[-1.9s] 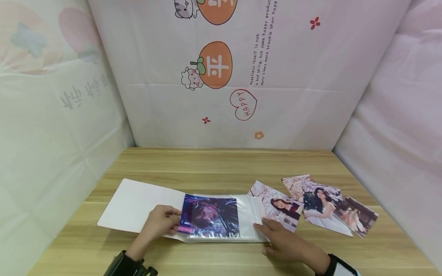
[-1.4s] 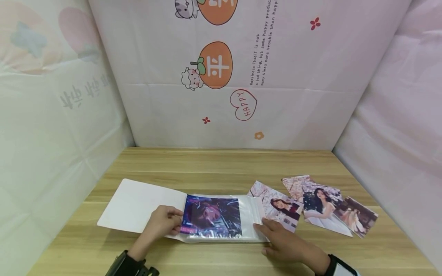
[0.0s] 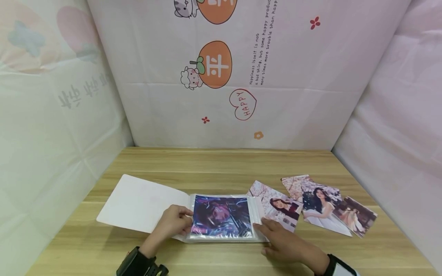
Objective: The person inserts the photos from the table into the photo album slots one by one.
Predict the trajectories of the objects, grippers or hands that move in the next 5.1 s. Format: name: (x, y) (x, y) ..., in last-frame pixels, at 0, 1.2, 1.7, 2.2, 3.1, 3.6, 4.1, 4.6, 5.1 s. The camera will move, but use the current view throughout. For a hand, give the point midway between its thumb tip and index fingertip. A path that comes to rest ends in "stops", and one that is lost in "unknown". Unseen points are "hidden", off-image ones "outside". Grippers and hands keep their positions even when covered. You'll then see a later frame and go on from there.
dark purple and blue portrait photo: (222, 217) (222, 217) (222, 217) (218, 220) (218, 220) (217, 207) (211, 194) hidden hidden
left hand: (196, 219) (213, 237) (211, 238) (206, 234) (202, 233) (206, 221) (204, 210) (195, 201) (187, 194)

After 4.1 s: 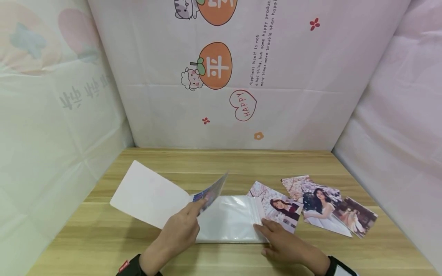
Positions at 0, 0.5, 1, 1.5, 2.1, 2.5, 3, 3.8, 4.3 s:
left hand: (204, 211) (195, 202) (187, 194) (184, 190) (164, 189) (148, 199) (135, 206) (131, 218) (133, 224)

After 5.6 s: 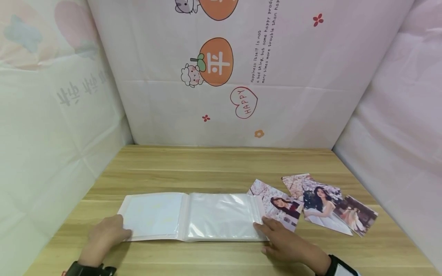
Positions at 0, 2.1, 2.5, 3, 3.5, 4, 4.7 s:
photo of woman in dark top with cherry blossoms: (277, 204) (275, 205) (276, 203) (276, 204) (277, 199) (287, 187) (290, 178)
right hand: (263, 237) (303, 211) (302, 204) (302, 203) (302, 205) (313, 187) (316, 181)

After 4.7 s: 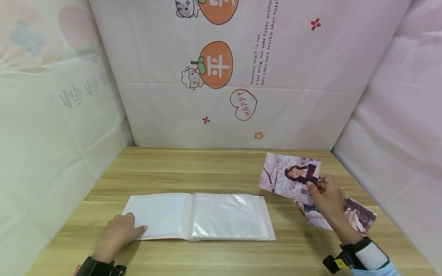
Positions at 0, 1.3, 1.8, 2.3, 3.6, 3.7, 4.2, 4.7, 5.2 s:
photo of woman in dark top with cherry blossoms: (290, 178) (226, 204) (216, 203) (211, 208) (203, 213) (201, 213) (193, 214) (184, 214) (175, 214)
right hand: (316, 181) (250, 199) (241, 198) (234, 201) (232, 205) (231, 206) (225, 209) (215, 211) (206, 214)

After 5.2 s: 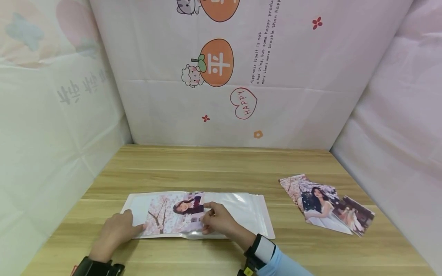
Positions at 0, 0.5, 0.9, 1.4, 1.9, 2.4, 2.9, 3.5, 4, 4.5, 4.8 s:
photo of woman in dark top with cherry blossoms: (175, 213) (168, 213) (163, 213) (158, 213) stops
right hand: (206, 212) (202, 215) (196, 215) (188, 218) (182, 220) (182, 219) (188, 217) (222, 202) (263, 194) (301, 193) (321, 195)

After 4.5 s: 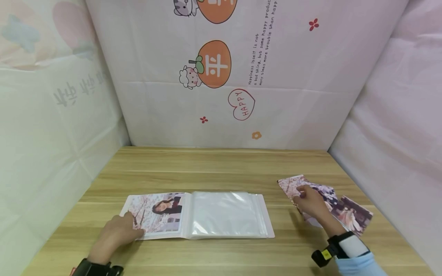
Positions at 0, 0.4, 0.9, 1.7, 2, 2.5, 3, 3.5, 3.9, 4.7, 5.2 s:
dark photo of woman in flowing robe: (352, 215) (352, 215) (352, 215) (348, 215) (347, 215) (346, 215) (330, 205) (314, 194) (287, 194) (260, 207) (253, 203)
left hand: (140, 230) (140, 229) (140, 229) (140, 229) (140, 228) (140, 227) (142, 225) (155, 225) (159, 224) (165, 227) (192, 203)
right hand: (300, 193) (319, 196) (348, 208) (359, 214) stops

